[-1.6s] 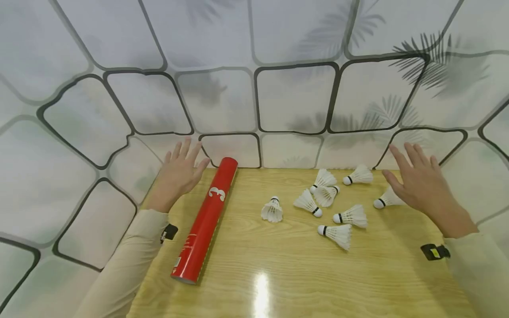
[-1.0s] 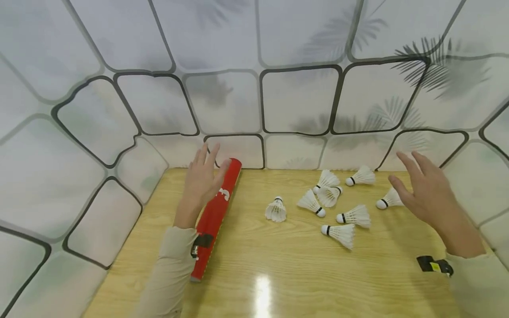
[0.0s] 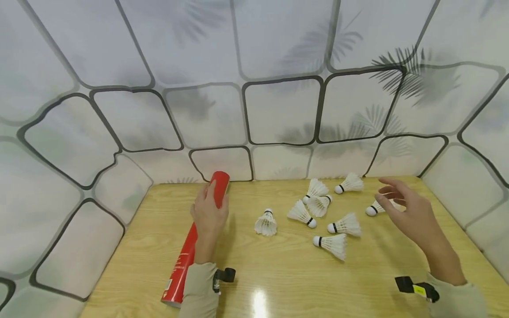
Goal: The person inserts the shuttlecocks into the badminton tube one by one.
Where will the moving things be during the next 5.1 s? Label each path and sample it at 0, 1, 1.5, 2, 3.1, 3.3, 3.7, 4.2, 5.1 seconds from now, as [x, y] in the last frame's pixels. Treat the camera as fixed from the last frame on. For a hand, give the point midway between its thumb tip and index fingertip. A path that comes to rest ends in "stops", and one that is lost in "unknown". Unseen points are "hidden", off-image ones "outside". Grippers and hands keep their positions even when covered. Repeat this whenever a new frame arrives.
red badminton tube: [193, 238] [181, 244] [177, 245] [178, 247] [196, 214] [199, 211] [208, 201] [217, 201] [226, 206]
white feather shuttlecock: [345, 226] [343, 226] [343, 225] [345, 222] [351, 196] [350, 194] [348, 178] [345, 168] [336, 168]
left hand: [220, 187] [206, 199] [211, 197] [215, 198] [236, 180] [238, 178] [239, 177] [247, 184] [259, 192]
right hand: [376, 188] [343, 217] [341, 219] [344, 217] [358, 195] [359, 191] [362, 176] [363, 170] [352, 176]

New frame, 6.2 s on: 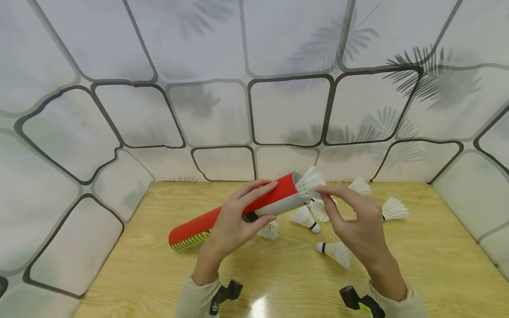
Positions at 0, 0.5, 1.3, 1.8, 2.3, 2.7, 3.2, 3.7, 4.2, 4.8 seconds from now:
red badminton tube: [237, 213] [239, 213] [239, 214] [232, 213] [207, 213] [186, 220] [183, 222] [183, 222] [185, 221] [198, 217]
white feather shuttlecock: [270, 230] [270, 230] [270, 230] [270, 230] [270, 230] [270, 230] [265, 227] [272, 217] [281, 208] [303, 191]
left hand: [276, 202] [279, 203] [280, 204] [273, 201] [248, 190] [233, 189] [230, 190] [231, 190] [231, 188] [242, 190]
right hand: [319, 194] [308, 200] [307, 200] [305, 197] [300, 197] [279, 211] [265, 225] [270, 221] [286, 206] [314, 190]

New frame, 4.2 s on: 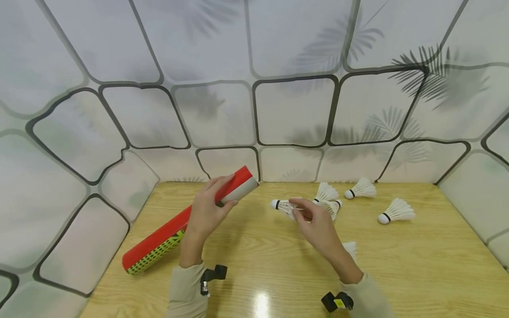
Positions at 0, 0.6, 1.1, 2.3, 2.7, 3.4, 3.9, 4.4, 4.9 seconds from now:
red badminton tube: [190, 221] [203, 216] [220, 216] [242, 218] [242, 218] [245, 217] [245, 217] [235, 217] [231, 216]
white feather shuttlecock: [286, 208] [309, 190] [317, 185] [313, 184] [310, 185] hidden hidden hidden hidden
left hand: [236, 188] [247, 190] [264, 195] [285, 204] [286, 205] [288, 208] [289, 209] [279, 202] [275, 200]
right hand: [291, 206] [319, 190] [329, 186] [319, 196] [314, 203] [315, 203] [311, 204] [347, 204] [356, 236]

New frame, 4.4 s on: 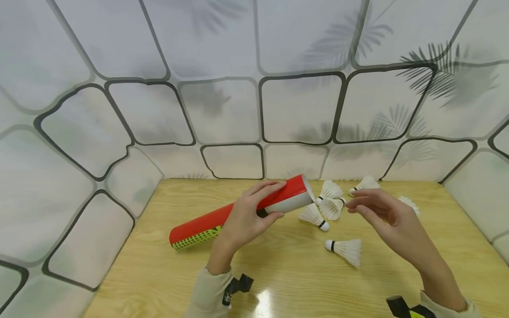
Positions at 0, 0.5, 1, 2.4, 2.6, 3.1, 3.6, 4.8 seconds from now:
white feather shuttlecock: [344, 249] [344, 249] [343, 247] [353, 204] [351, 194] [351, 183] [343, 185] [323, 189]
left hand: [285, 199] [281, 198] [277, 196] [279, 197] [281, 198] [283, 198] [290, 202] [296, 205]
right hand: [353, 202] [362, 234] [341, 240] [352, 200] [354, 191] [356, 182] [350, 187] [321, 199]

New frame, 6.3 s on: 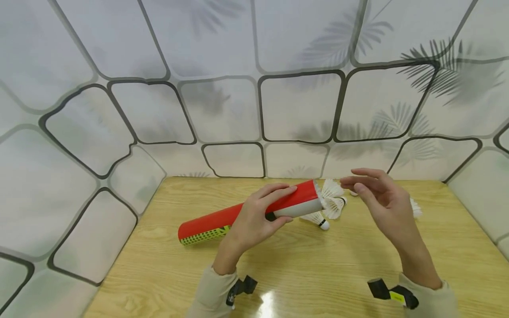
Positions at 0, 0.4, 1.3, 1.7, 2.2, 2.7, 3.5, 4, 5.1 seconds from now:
red badminton tube: [250, 214] [248, 213] [246, 213] [247, 213] [247, 213] [246, 213] [248, 212] hidden [259, 234]
white feather shuttlecock: [414, 208] [414, 208] [414, 208] [399, 209] [403, 212] [405, 199] [412, 171] hidden hidden
right hand: [353, 180] [385, 179] [401, 197] [398, 205] [399, 210] [402, 200] [410, 184] [404, 182] [388, 194]

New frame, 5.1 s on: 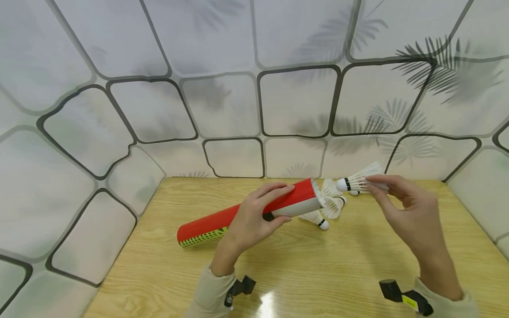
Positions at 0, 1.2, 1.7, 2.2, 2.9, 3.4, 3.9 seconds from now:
white feather shuttlecock: [360, 181] [330, 189] [325, 193] [323, 192] [320, 192] stops
right hand: [368, 185] [335, 197] [326, 201] [320, 202] stops

